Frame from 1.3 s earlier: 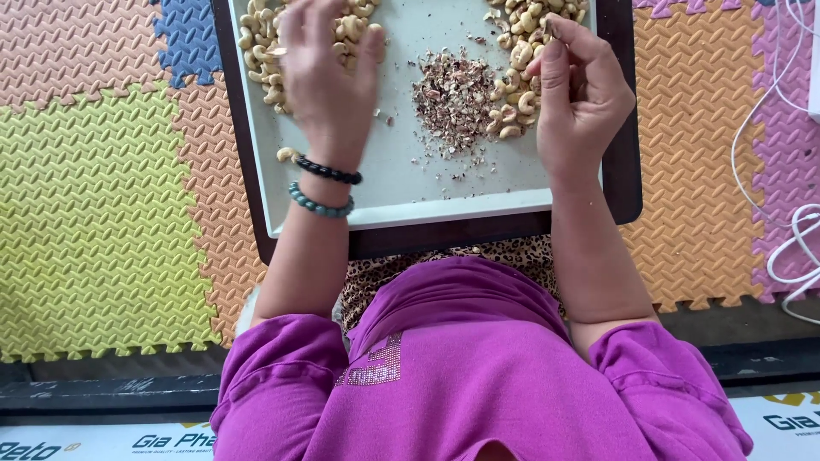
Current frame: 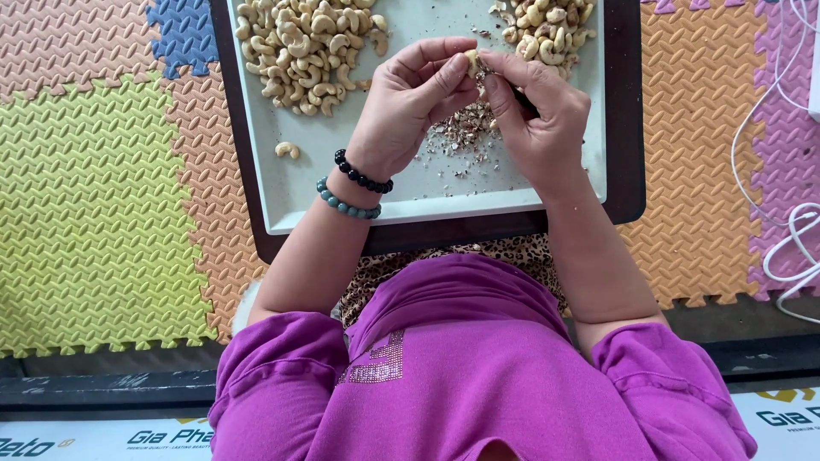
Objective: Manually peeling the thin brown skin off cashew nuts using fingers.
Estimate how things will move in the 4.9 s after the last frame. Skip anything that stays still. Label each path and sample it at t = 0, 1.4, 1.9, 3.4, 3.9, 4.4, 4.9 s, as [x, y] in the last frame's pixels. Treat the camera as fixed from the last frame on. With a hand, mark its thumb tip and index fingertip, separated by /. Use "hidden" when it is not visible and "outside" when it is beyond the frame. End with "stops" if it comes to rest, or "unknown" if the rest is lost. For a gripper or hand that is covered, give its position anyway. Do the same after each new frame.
left hand: [456, 66]/[469, 43] [453, 66]/[469, 58] [468, 80]/[463, 30] [464, 82]/[465, 43] [468, 89]/[467, 43] stops
right hand: [488, 80]/[487, 55] [490, 69]/[488, 53] [484, 77]/[487, 50] [485, 77]/[487, 49] [482, 86]/[485, 58] [474, 92]/[484, 59] [481, 80]/[478, 62]

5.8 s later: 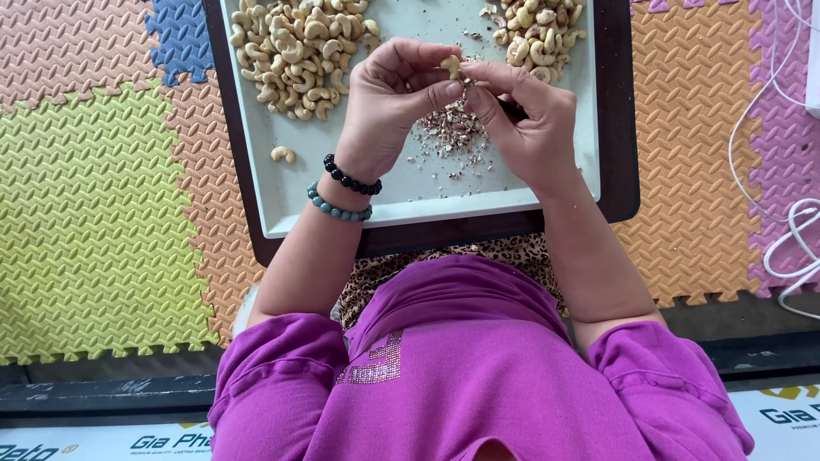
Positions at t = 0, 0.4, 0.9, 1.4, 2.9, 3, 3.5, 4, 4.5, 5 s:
small dark-handled peeling knife: [511, 109] [512, 108] [510, 107] [518, 105] [511, 101] [509, 105] [528, 97] [545, 95] [571, 83] [542, 96]
cashew nut: [451, 65] [455, 67] [455, 80] [453, 81] [460, 74] [458, 74] [362, 21] hidden hidden hidden
left hand: [453, 92]/[443, 55] [454, 95]/[451, 55] [459, 105]/[457, 63] [456, 101]/[455, 70] [449, 89]/[462, 70] [449, 89]/[462, 69] [370, 34]/[362, 14] [387, 10]/outside [475, 43]/[476, 48] [476, 66]/[480, 46]
right hand: [465, 99]/[469, 71] [469, 86]/[465, 71] [463, 97]/[467, 68] [469, 88]/[464, 68] [479, 82]/[479, 58] [472, 84]/[471, 64] [491, 67]/[492, 48] [513, 62]/[516, 43] [547, 54]/[555, 32] [504, 69]/[510, 38]

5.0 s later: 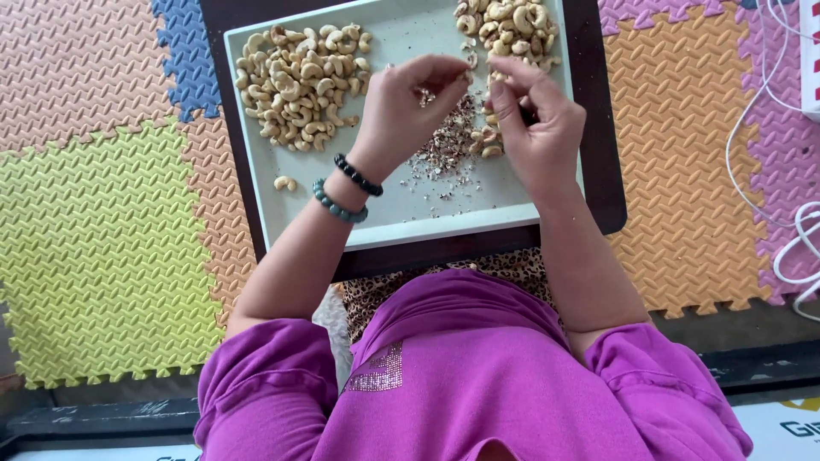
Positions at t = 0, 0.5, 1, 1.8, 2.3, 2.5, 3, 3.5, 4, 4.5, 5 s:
small dark-handled peeling knife: [527, 113] [507, 121] [491, 123] [491, 123] [494, 125] [497, 119] [489, 126] [492, 126] [493, 118] [490, 122] [491, 127]
cashew nut: [466, 77] [458, 91] [446, 94] [444, 94] [448, 99] [446, 99] [444, 98] stops
left hand: [464, 88]/[467, 70] [458, 115]/[456, 76] [448, 110]/[449, 83] [441, 108]/[446, 88] [446, 113]/[449, 94] [444, 114]/[449, 90] [443, 113]/[445, 94] [437, 108]/[444, 84] [434, 108]/[442, 87] [436, 108]/[442, 86] [446, 116]/[436, 82]
right hand: [490, 90]/[493, 62] [465, 107]/[464, 81] [456, 106]/[451, 84] [450, 113]/[448, 84] [455, 108]/[453, 92] [458, 108]/[459, 89] [451, 110]/[447, 90] [450, 115]/[451, 86] [455, 102]/[451, 82] [452, 104]/[447, 87] [452, 115]/[451, 88]

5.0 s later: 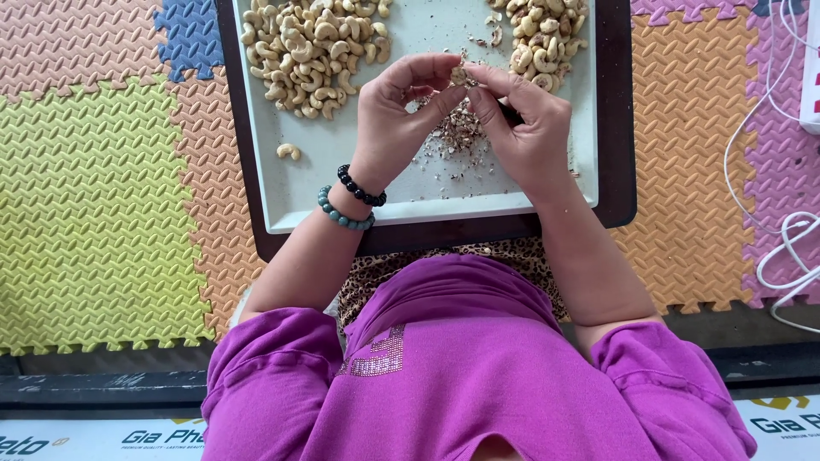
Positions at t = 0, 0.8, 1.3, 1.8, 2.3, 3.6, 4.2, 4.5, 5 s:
small dark-handled peeling knife: [510, 113] [516, 111] [513, 109] [512, 110] [514, 111] [521, 98] [516, 111] stops
left hand: [463, 98]/[456, 61] [455, 89]/[454, 56] [456, 92]/[456, 64] [447, 83]/[452, 54] [456, 92]/[459, 67] [453, 90]/[460, 49] [456, 94]/[461, 75] [454, 89]/[457, 65] [461, 99]/[457, 64]
right hand: [470, 98]/[471, 68] [471, 94]/[477, 65] [471, 90]/[469, 69] [473, 91]/[476, 62] [473, 91]/[471, 71] [484, 84]/[485, 59] [475, 91]/[472, 73] [472, 95]/[473, 67] [471, 98]/[472, 72]

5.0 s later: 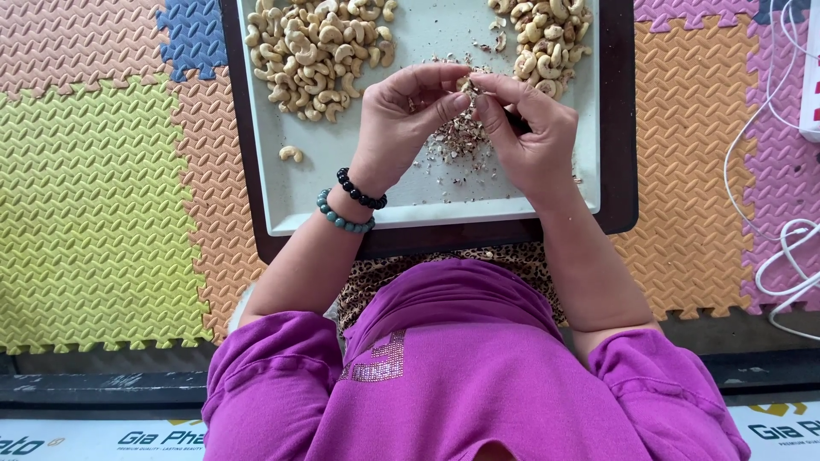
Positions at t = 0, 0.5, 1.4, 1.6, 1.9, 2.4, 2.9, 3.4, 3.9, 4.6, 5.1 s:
small dark-handled peeling knife: [516, 120] [517, 117] [553, 103] [580, 89] [575, 87] [549, 98] [521, 113] [520, 117] [521, 121] [518, 117] [516, 116]
cashew nut: [465, 86] [465, 86] [438, 65] hidden hidden hidden hidden hidden hidden hidden hidden
cashew nut: hidden hidden hidden hidden hidden [486, 51] [479, 71] [473, 76] [471, 73] [468, 75] [468, 80]
left hand: [465, 106]/[462, 71] [462, 102]/[462, 80] [436, 72]/[437, 64] [365, 48]/outside [500, 48]/[498, 55] [474, 69]/[479, 44] [466, 90]/[471, 59] [459, 88]/[466, 67] [471, 97]/[465, 58] [472, 99]/[462, 69] [471, 102]/[465, 72]
right hand: [475, 104]/[477, 79] [476, 98]/[476, 78] [518, 71]/[516, 60] [556, 62]/[561, 41] [555, 62]/[561, 41] [520, 74]/[525, 45] [480, 92]/[488, 60] [479, 96]/[485, 69] [477, 103]/[482, 77] stops

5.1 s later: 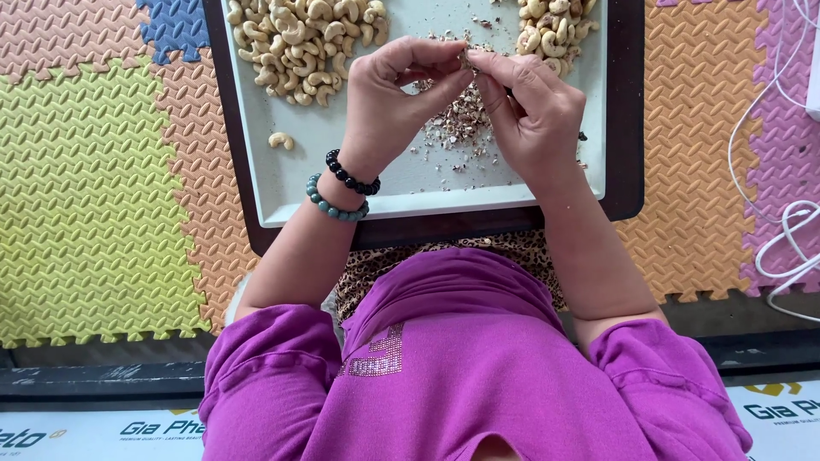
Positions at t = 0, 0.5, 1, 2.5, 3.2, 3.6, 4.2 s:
small dark-handled peeling knife: [516, 97] [519, 97] [530, 87] [531, 87] [518, 100] stops
left hand: [469, 83]/[462, 50] [467, 88]/[467, 54] [465, 80]/[468, 37] [469, 82]/[470, 41] [462, 74]/[459, 49] [469, 77]/[461, 41] [467, 78]/[457, 34]
right hand: [476, 77]/[474, 55] [477, 76]/[479, 58] [487, 75]/[498, 35] [496, 68]/[495, 53] [475, 80]/[477, 52] [475, 77]/[474, 56] [478, 81]/[480, 51]

